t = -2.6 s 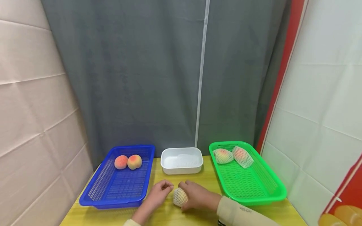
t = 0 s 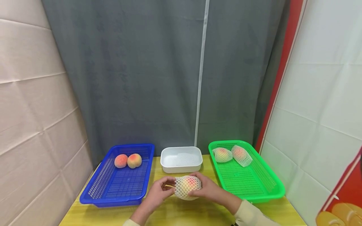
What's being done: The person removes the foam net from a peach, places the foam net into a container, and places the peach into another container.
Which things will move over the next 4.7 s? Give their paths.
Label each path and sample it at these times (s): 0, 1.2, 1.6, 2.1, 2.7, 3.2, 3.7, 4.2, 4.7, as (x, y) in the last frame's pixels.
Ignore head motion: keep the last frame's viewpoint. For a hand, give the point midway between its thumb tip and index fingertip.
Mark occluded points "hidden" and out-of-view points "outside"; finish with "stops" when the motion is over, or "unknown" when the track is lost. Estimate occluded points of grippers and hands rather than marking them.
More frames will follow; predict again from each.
yellow peach with red blush: (188, 187) (185, 186) (184, 185) (183, 186) (181, 186) (180, 187) (180, 186) (177, 183) (175, 182)
white foam net: (187, 187) (185, 186) (185, 186) (185, 185) (186, 185) (189, 186) (194, 189) (192, 178) (186, 157)
right hand: (188, 187) (184, 187) (185, 187) (185, 186) (188, 186) (190, 185) (195, 190) (198, 177) (192, 156)

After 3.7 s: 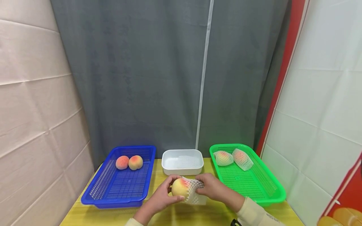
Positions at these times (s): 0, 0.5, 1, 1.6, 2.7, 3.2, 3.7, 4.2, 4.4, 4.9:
yellow peach with red blush: (180, 188) (178, 185) (176, 184) (176, 183) (174, 181) stops
white foam net: (195, 191) (192, 179) (186, 159) (179, 151) (177, 161) (177, 165) (177, 165) (177, 166) (181, 166) (181, 166)
left hand: (182, 189) (179, 185) (177, 184) (177, 183) (175, 181) stops
right hand: (196, 192) (198, 179) (193, 159) (184, 149) (177, 154) (173, 167) (175, 168) (174, 168) (173, 167) (179, 163)

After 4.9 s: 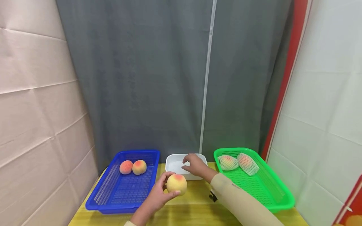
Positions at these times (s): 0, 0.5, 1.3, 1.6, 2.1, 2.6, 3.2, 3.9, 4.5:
yellow peach with red blush: (176, 185) (178, 185) (179, 188) (173, 184) (155, 172) (135, 166) (126, 164) (123, 165) (123, 173)
left hand: (177, 185) (178, 185) (179, 188) (173, 185) (154, 174) (133, 167) (123, 164) (120, 165) (123, 174)
right hand: (183, 167) (190, 177) (194, 189) (193, 192) (194, 193) (195, 193) (197, 195) stops

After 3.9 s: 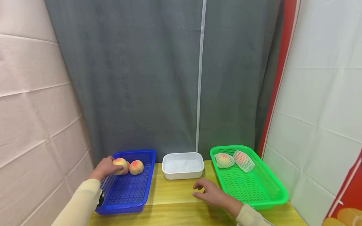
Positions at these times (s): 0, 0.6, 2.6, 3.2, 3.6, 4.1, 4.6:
yellow peach with red blush: (119, 166) (120, 174) (120, 179) stops
left hand: (116, 166) (119, 175) (119, 178) (140, 162) (163, 172) (183, 190) (185, 192)

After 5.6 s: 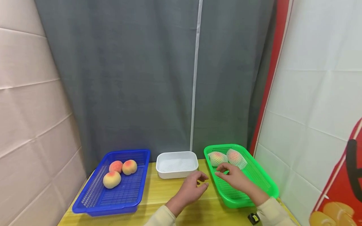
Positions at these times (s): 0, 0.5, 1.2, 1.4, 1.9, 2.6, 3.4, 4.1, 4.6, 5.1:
left hand: (208, 183) (221, 184) (236, 193) (237, 194) (237, 195) (236, 195) (236, 196) (235, 199) stops
right hand: (216, 174) (223, 171) (225, 168) (227, 166) (231, 159) (233, 153) (230, 156) (232, 159) (231, 157) (228, 158)

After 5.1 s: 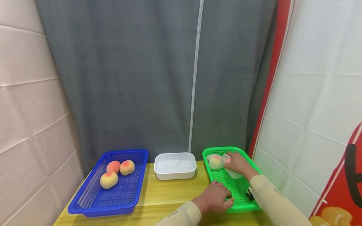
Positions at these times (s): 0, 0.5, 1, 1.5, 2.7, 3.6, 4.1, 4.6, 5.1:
pink peach in foam net: (232, 164) (219, 164) (204, 170) (189, 176) (172, 200) (175, 199) (176, 199) (175, 198) (176, 196)
left hand: (233, 202) (211, 184) (177, 177) (164, 174) (163, 178) (165, 181) (163, 191) (163, 196) (163, 196)
right hand: (226, 160) (215, 161) (196, 170) (182, 178) (168, 205) (171, 196) (179, 193) (175, 198) (175, 197)

